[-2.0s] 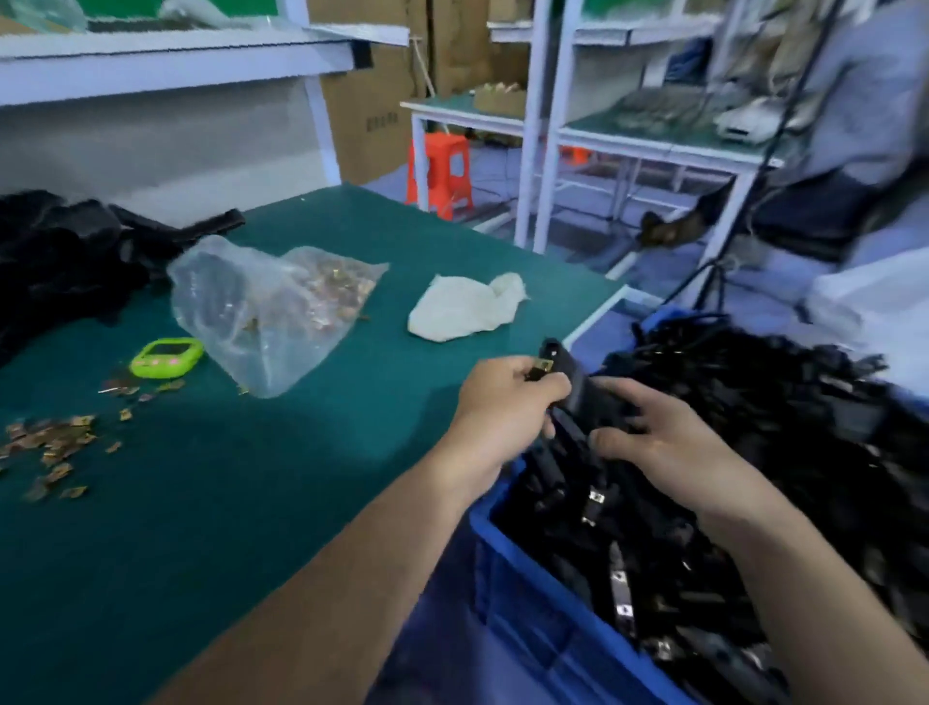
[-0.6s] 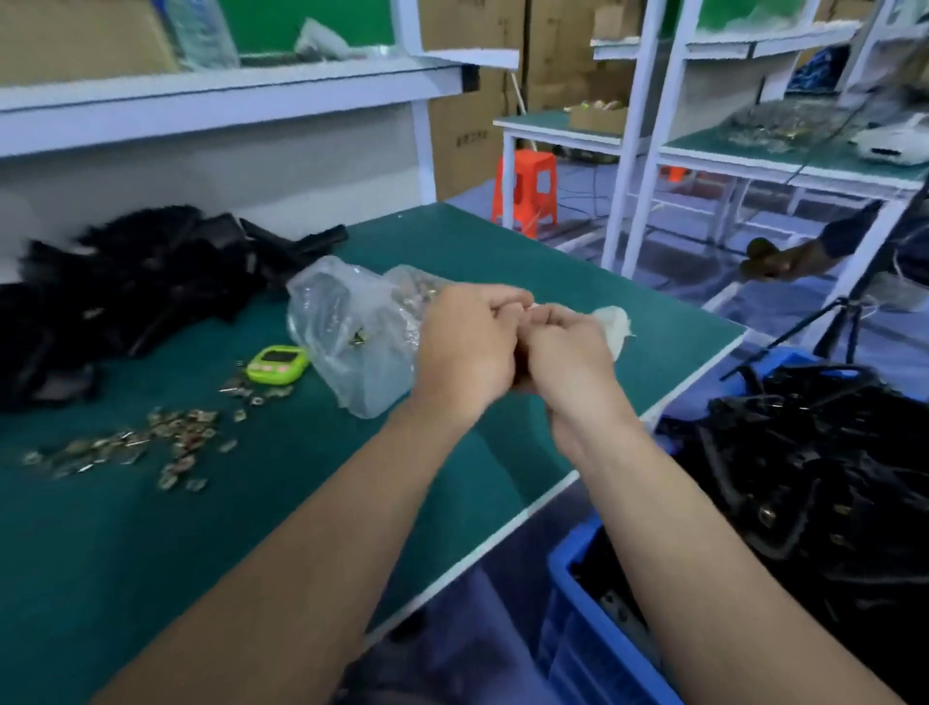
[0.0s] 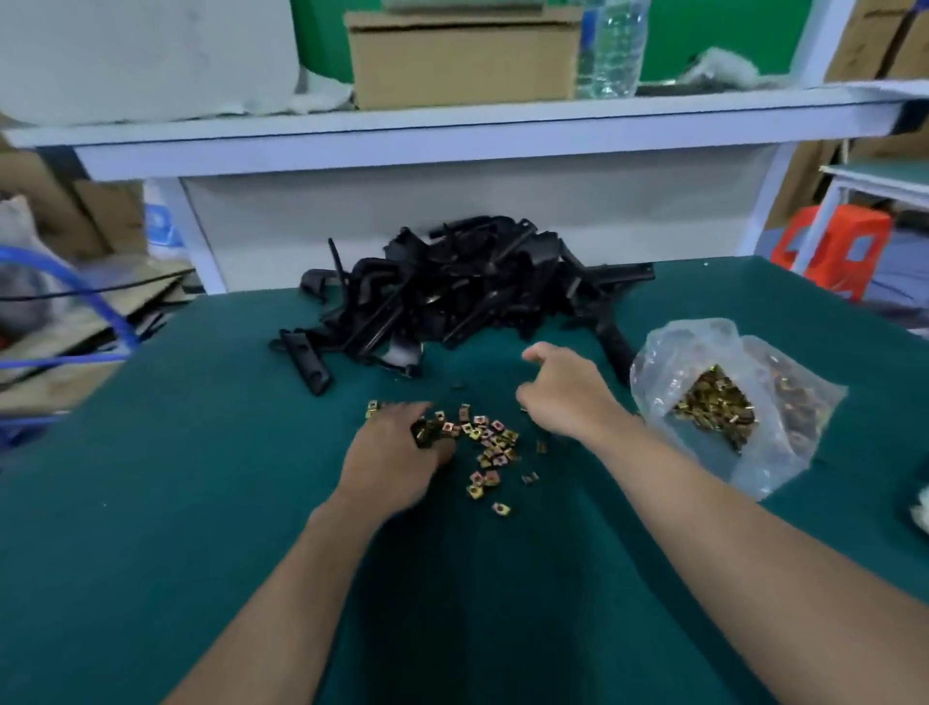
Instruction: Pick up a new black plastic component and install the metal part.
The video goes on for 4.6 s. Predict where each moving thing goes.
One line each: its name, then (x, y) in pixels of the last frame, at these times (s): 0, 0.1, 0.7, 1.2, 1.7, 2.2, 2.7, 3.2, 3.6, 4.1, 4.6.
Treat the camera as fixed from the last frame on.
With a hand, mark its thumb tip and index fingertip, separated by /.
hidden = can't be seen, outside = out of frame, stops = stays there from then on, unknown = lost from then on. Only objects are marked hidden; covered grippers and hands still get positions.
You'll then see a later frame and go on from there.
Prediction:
black plastic bracket: hidden hidden hidden (469, 371) (470, 353) (519, 398) (502, 400) (503, 404) (519, 407) (516, 412) (496, 409)
brass metal clip: hidden hidden hidden hidden hidden hidden hidden (406, 418) (460, 411) (460, 411) (439, 405)
left hand: (453, 439)/(434, 405) (452, 431)/(442, 402) (372, 390)/(365, 422) (429, 413)/(406, 336) (426, 360)/(444, 372) (465, 446)/(466, 414) (434, 432)/(450, 417) (416, 425)/(438, 390) (465, 422)/(459, 406) (454, 414)/(462, 399) (431, 409)/(434, 398)
right hand: (530, 388)/(521, 349) (508, 379)/(506, 342) (414, 337)/(404, 335) (498, 346)/(481, 345) (488, 420)/(493, 336) (547, 426)/(537, 393) (530, 434)/(526, 415) (547, 433)/(526, 411) (568, 422)/(535, 402) (567, 427)/(532, 407) (559, 442)/(531, 431)

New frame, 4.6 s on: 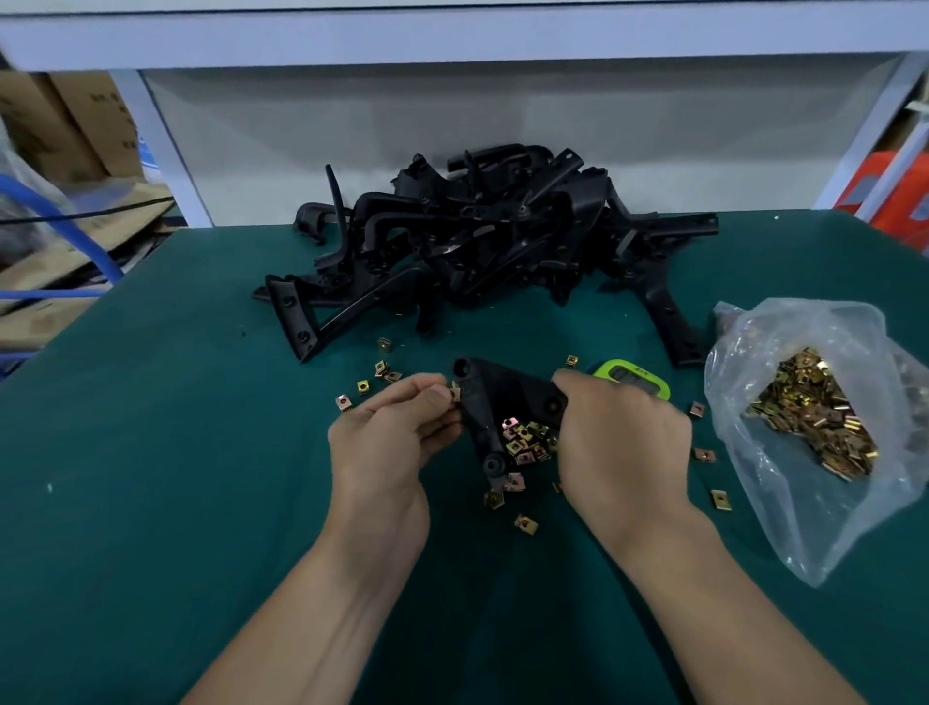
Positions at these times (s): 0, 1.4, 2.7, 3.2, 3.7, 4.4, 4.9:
black plastic bracket: (525, 397) (549, 374) (548, 378) (550, 377) (545, 381) (531, 387) (532, 382)
brass metal clip: (456, 392) (498, 349) (494, 353) (496, 352) (489, 359) (479, 364) (474, 357)
brass metal clip: hidden hidden (457, 386) (457, 389) (473, 404) (471, 409) (468, 396)
left hand: (445, 396)/(450, 385) (484, 434)/(492, 435) (453, 394)/(462, 373) (458, 404)/(457, 393) (462, 404)/(476, 396) (508, 411)/(471, 339) (493, 402)/(478, 446)
right hand: (603, 444)/(570, 429) (559, 402)/(570, 399) (560, 404)/(568, 393) (558, 405)/(565, 391) (552, 410)/(565, 405) (537, 413)/(552, 403) (544, 412)/(554, 410)

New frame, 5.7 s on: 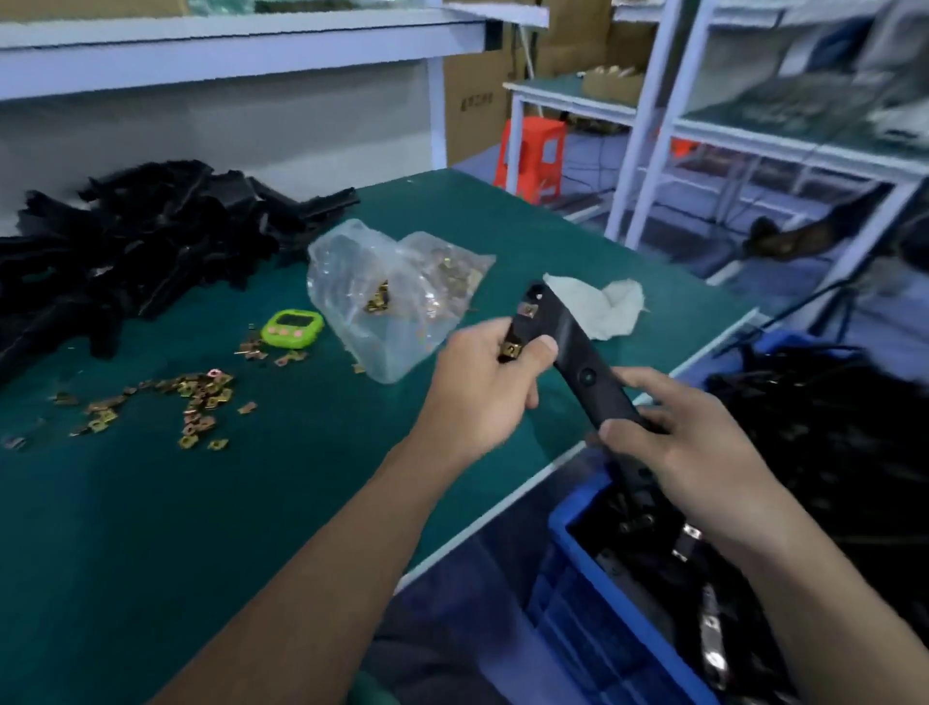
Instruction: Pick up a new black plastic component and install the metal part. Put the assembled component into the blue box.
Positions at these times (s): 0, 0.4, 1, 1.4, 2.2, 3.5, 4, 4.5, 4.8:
black plastic bracket: (584, 372) (855, 513) (810, 498) (810, 498) hidden hidden hidden hidden hidden
black plastic bracket: hidden hidden hidden hidden hidden (225, 297) (247, 337) (254, 361) (254, 366)
brass metal clip: (527, 310) (846, 450) hidden hidden hidden hidden hidden hidden hidden
brass metal clip: (511, 349) (791, 465) (765, 483) (765, 483) hidden hidden hidden hidden hidden
brass metal clip: hidden hidden hidden hidden hidden (107, 400) (151, 360) (171, 358) (168, 360)
left hand: (543, 342)/(536, 373) (824, 492)/(821, 484) (763, 525)/(782, 506) (655, 379)/(681, 384) (194, 388)/(184, 367) (141, 381)/(143, 366) (162, 369)/(150, 351) (159, 353)/(182, 365) (162, 353)/(183, 374)
right hand: (589, 430)/(581, 384) (874, 580)/(866, 568) (750, 550)/(744, 529) (633, 402)/(610, 387) (182, 320)/(178, 282) (215, 330)/(205, 335) (253, 368)/(275, 363) (276, 384)/(262, 359) (275, 385)/(266, 370)

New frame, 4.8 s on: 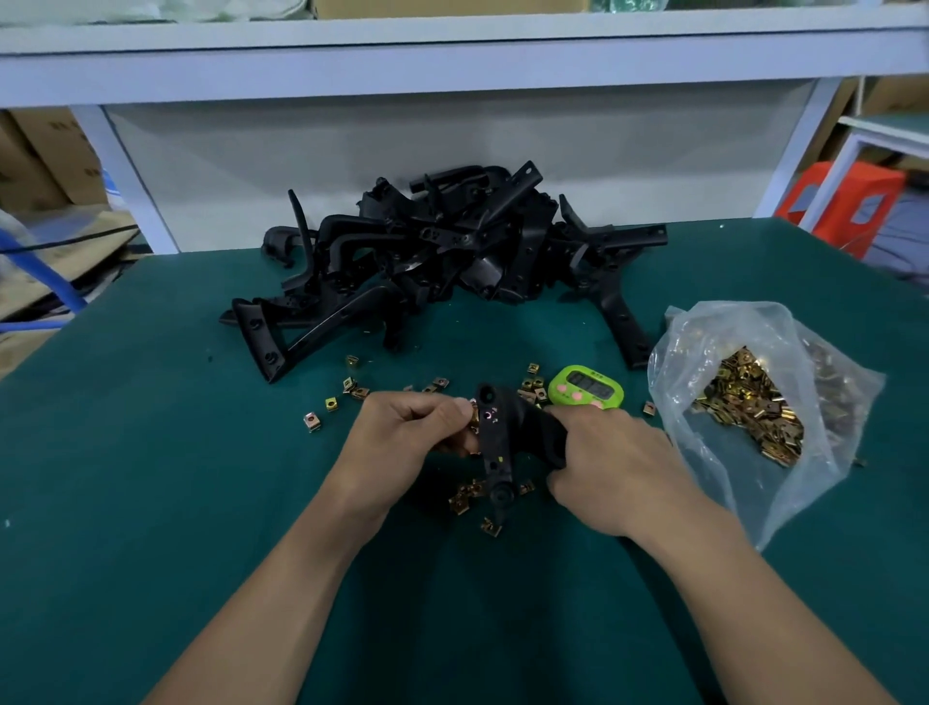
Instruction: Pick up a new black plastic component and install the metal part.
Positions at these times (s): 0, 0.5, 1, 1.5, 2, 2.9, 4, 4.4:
black plastic bracket: (534, 430) (533, 439) (524, 427) (511, 414) (543, 402) (538, 409) stops
brass metal clip: (475, 411) (495, 416) (481, 415) (496, 394) (509, 374) (500, 382) stops
left hand: (471, 400)/(484, 434) (483, 398)/(503, 424) (503, 409)/(490, 446) (472, 381)/(483, 417) (515, 456)/(497, 444) (436, 417)/(459, 391) (466, 439)/(467, 435) (499, 454)/(492, 438)
right hand: (553, 464)/(546, 439) (554, 461)/(541, 427) (556, 454)/(550, 433) (538, 450)/(534, 417) (555, 440)/(560, 399) (551, 442)/(550, 407) stops

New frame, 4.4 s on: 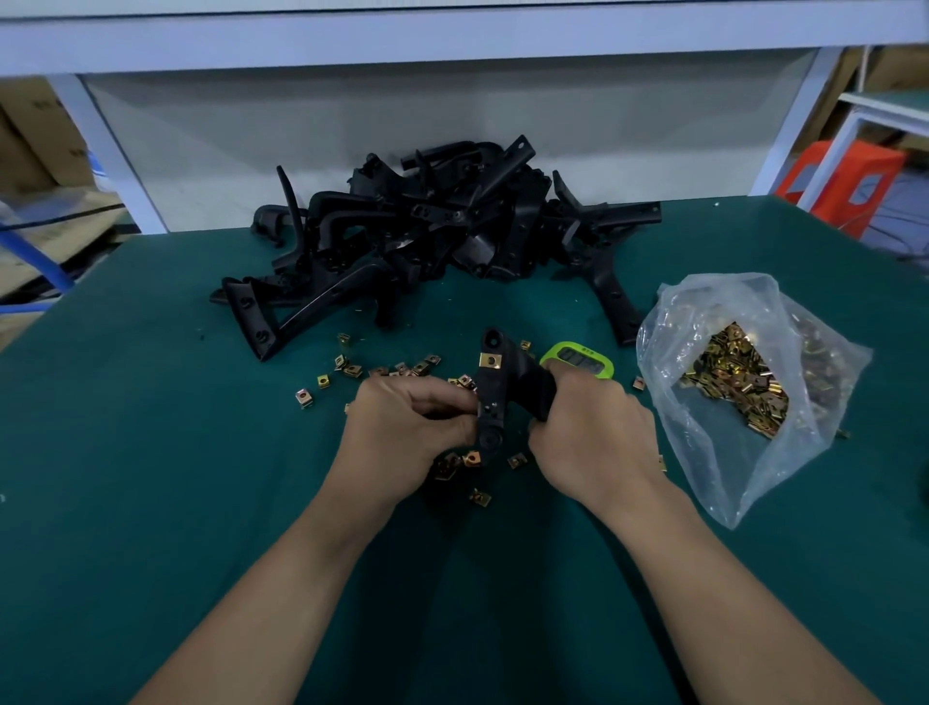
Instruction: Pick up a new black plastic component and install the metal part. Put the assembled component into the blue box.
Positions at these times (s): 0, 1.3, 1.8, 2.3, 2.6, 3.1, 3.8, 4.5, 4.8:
black plastic bracket: (530, 387) (535, 380) (534, 385) (522, 382) (527, 380) (525, 379) (925, 512) hidden outside
brass metal clip: (491, 360) (496, 355) (503, 359) (482, 369) (489, 360) (487, 363) (862, 409) hidden hidden
brass metal clip: hidden (477, 404) (488, 416) (486, 414) (486, 413) (484, 411) (775, 483) hidden hidden
left hand: (489, 427)/(482, 411) (469, 407)/(477, 356) (486, 420)/(506, 380) (486, 423)/(486, 386) (497, 405)/(495, 392) (506, 394)/(466, 456) (924, 498)/(788, 574) unknown
right hand: (538, 418)/(537, 382) (539, 415)/(543, 388) (530, 419)/(533, 395) (541, 414)/(544, 391) (544, 415)/(547, 384) (537, 415)/(543, 383) (792, 539)/(824, 485) unknown

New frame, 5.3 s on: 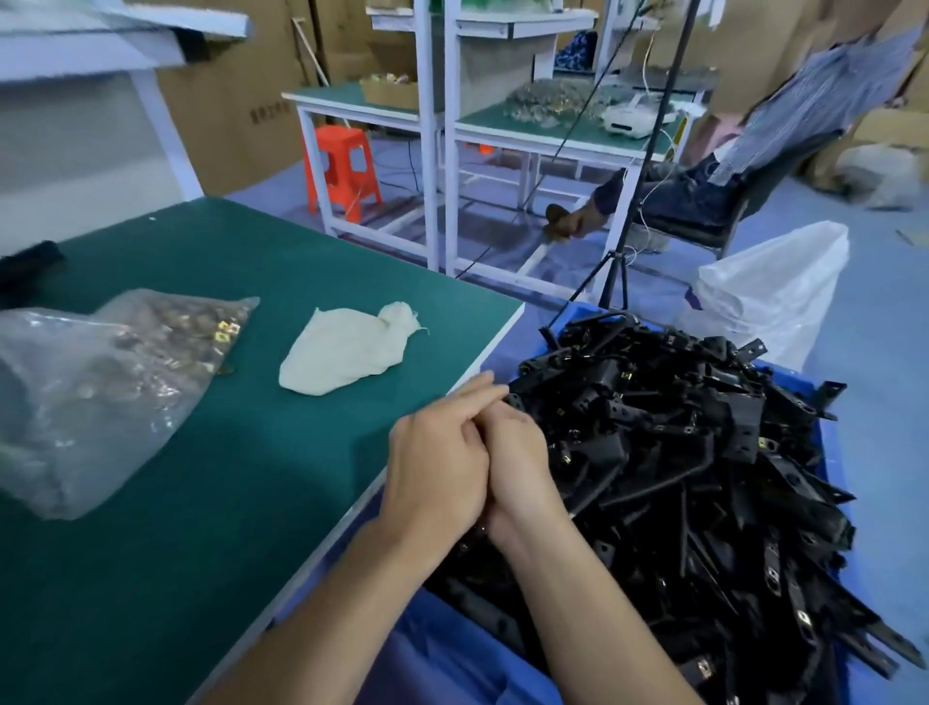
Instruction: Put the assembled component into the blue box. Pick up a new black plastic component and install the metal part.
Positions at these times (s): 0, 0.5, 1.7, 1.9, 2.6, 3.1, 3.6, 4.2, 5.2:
left hand: (455, 413)/(502, 381) outside/(31, 347) outside outside outside outside outside outside outside
right hand: (461, 413)/(438, 411) outside outside outside outside outside outside outside outside

